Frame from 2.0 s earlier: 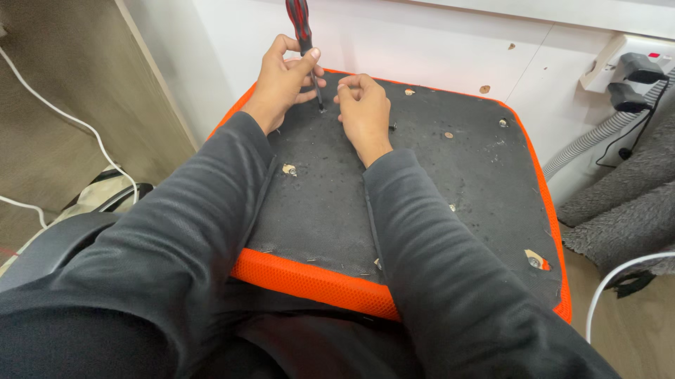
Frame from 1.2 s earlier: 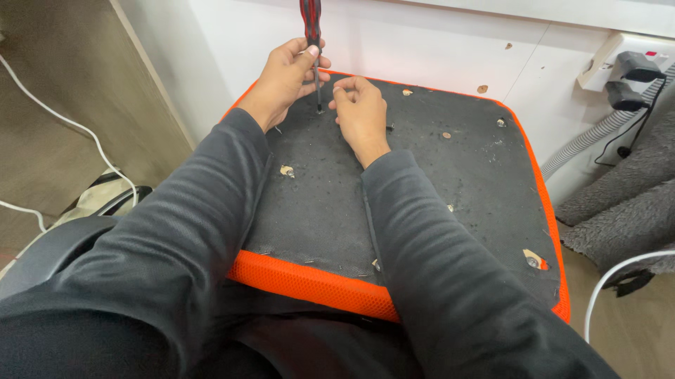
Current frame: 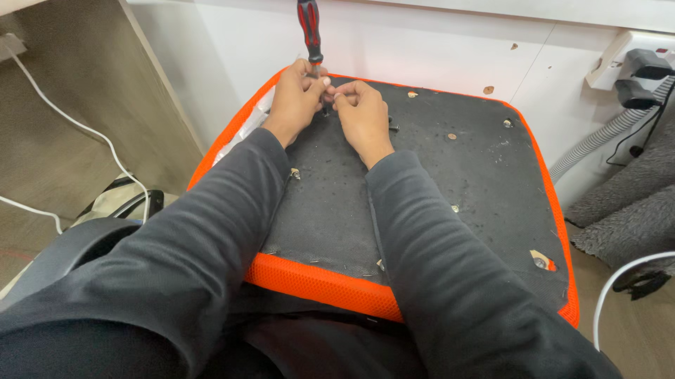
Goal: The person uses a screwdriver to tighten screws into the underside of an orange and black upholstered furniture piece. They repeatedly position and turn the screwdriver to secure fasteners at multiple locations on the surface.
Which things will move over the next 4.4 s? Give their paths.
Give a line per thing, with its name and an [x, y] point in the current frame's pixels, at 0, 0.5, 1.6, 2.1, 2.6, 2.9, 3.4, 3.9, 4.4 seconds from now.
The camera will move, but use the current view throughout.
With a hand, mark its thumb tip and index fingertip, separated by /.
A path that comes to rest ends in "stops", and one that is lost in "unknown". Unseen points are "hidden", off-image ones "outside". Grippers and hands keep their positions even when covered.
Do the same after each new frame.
red and black screwdriver: [314, 51] [320, 50] [317, 47] [324, 41] [328, 45] [328, 45] [328, 44] [338, 44] [333, 46]
left hand: [327, 80]/[323, 74] [330, 86]/[332, 90] [331, 86]/[325, 93] [329, 88]/[317, 96] [327, 90]/[321, 92] [324, 99]/[329, 96] [328, 98]/[329, 101] stops
right hand: [339, 95]/[338, 95] [337, 98]/[335, 98] [338, 90]/[340, 88] [310, 53]/[333, 42] [307, 47]/[328, 39] [313, 53]/[337, 23] [312, 47]/[336, 30] [321, 49]/[344, 36] [319, 51]/[355, 29]

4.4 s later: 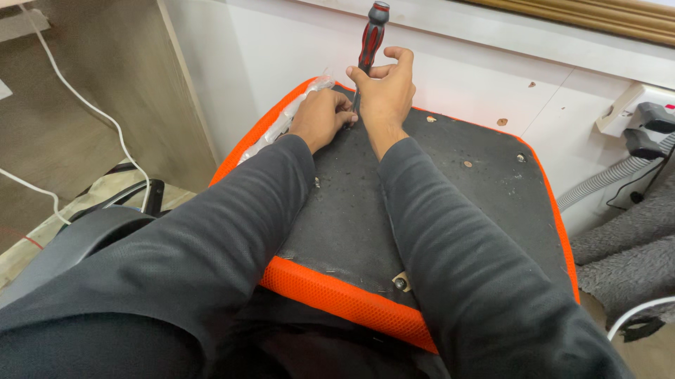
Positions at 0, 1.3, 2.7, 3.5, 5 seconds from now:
right hand: [350, 71]/[386, 54] [353, 72]/[370, 58] [341, 62]/[363, 57] [346, 71]/[358, 69] [349, 62]/[357, 66]

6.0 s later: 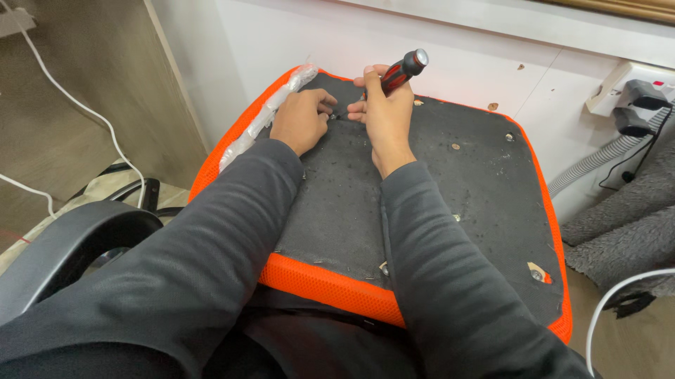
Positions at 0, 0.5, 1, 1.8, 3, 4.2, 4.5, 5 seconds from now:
red and black screwdriver: [384, 86] [385, 92] [381, 89] [377, 85] [350, 61] [329, 52] [327, 51] [338, 57]
left hand: [321, 115]/[331, 103] [324, 118]/[333, 105] [317, 106]/[331, 94] [329, 99]/[343, 91] [343, 46]/[361, 44] [336, 66]/[327, 57] [335, 77]/[325, 56] [341, 82]/[336, 76]
right hand: [370, 70]/[371, 71] [375, 78]/[374, 68] [371, 70]/[369, 72] [362, 67]/[365, 68] [336, 65]/[345, 60] [330, 102]/[337, 100] [342, 96]/[339, 93] [333, 104]/[338, 100]

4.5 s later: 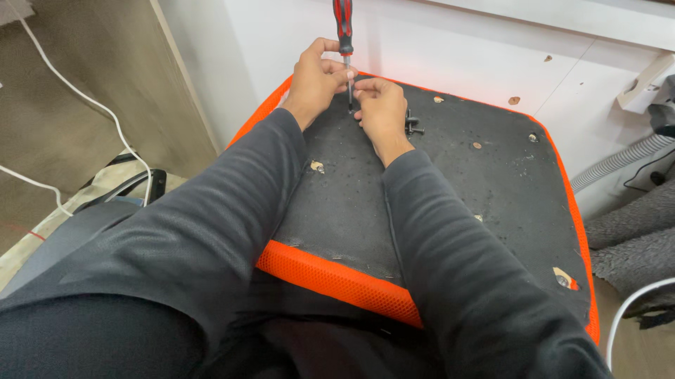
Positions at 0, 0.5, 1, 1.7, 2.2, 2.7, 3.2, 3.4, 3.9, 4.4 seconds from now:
red and black screwdriver: [346, 44] [357, 50] [364, 52] [348, 48] [353, 49] [355, 50] [354, 50] [353, 48] [358, 51] [362, 45]
left hand: [353, 71]/[344, 50] [359, 77]/[354, 71] [360, 82]/[359, 77] [354, 82]/[351, 83] [355, 78]/[363, 67] [361, 78]/[357, 76] [354, 77]/[360, 73] [353, 77]/[359, 77] [355, 80]/[354, 83] [359, 83]/[352, 86]
right hand: [360, 92]/[357, 88] [350, 100]/[356, 95] [352, 104]/[370, 77] [347, 99]/[364, 78] [350, 101]/[360, 85] [345, 99]/[358, 82] [346, 97]/[359, 84] [349, 99]/[359, 84] [364, 77]/[376, 62] [345, 43]/[364, 45]

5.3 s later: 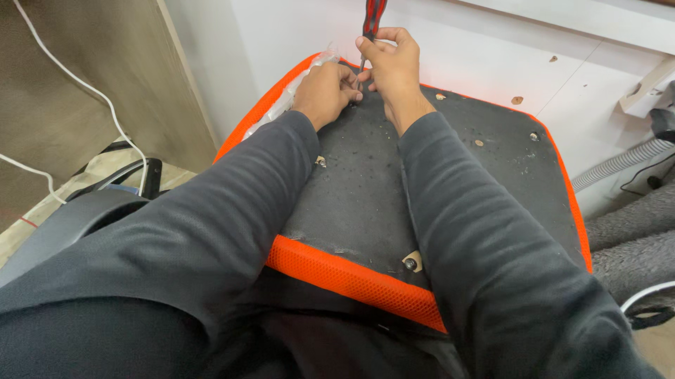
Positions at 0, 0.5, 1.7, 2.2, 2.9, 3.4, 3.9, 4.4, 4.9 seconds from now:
red and black screwdriver: [368, 38] [364, 39] [407, 78] [392, 81] [391, 81] [389, 82] [391, 84] [389, 84] [394, 80]
left hand: [358, 97]/[354, 92] [359, 99]/[348, 95] [343, 107]/[347, 87] [342, 105]/[344, 93] [341, 106]/[342, 93] [335, 97]/[339, 91] [339, 103]/[342, 90] [339, 101]/[341, 92] [335, 99]/[342, 93]
right hand: [358, 38]/[373, 37] [354, 46]/[366, 42] [395, 71]/[413, 60] [376, 76]/[392, 69] [375, 78]/[386, 74] [374, 79]/[384, 77] [375, 81]/[383, 75] [373, 82]/[381, 77] [378, 75]/[390, 71]

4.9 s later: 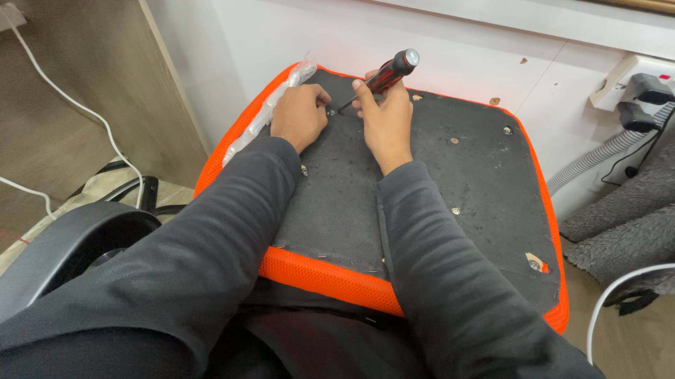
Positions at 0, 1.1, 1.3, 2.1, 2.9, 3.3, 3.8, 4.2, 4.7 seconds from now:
red and black screwdriver: [372, 85] [345, 49] [343, 49] [340, 51] [336, 51] [337, 51] [332, 51] [339, 52] [340, 50]
left hand: [319, 106]/[325, 100] [333, 94]/[342, 84] [334, 93]/[343, 88] [330, 93]/[335, 91] [336, 95]/[330, 96] [331, 102]/[331, 98] [334, 100]/[329, 99] [335, 104]/[328, 106] [333, 103]/[331, 102]
right hand: [357, 82]/[368, 77] [332, 52]/[351, 40] [331, 52]/[350, 45] [329, 79]/[335, 82] [327, 80]/[334, 78] [326, 78]/[333, 80] [325, 79]/[329, 78] [328, 78]/[337, 77] [332, 78]/[338, 76]

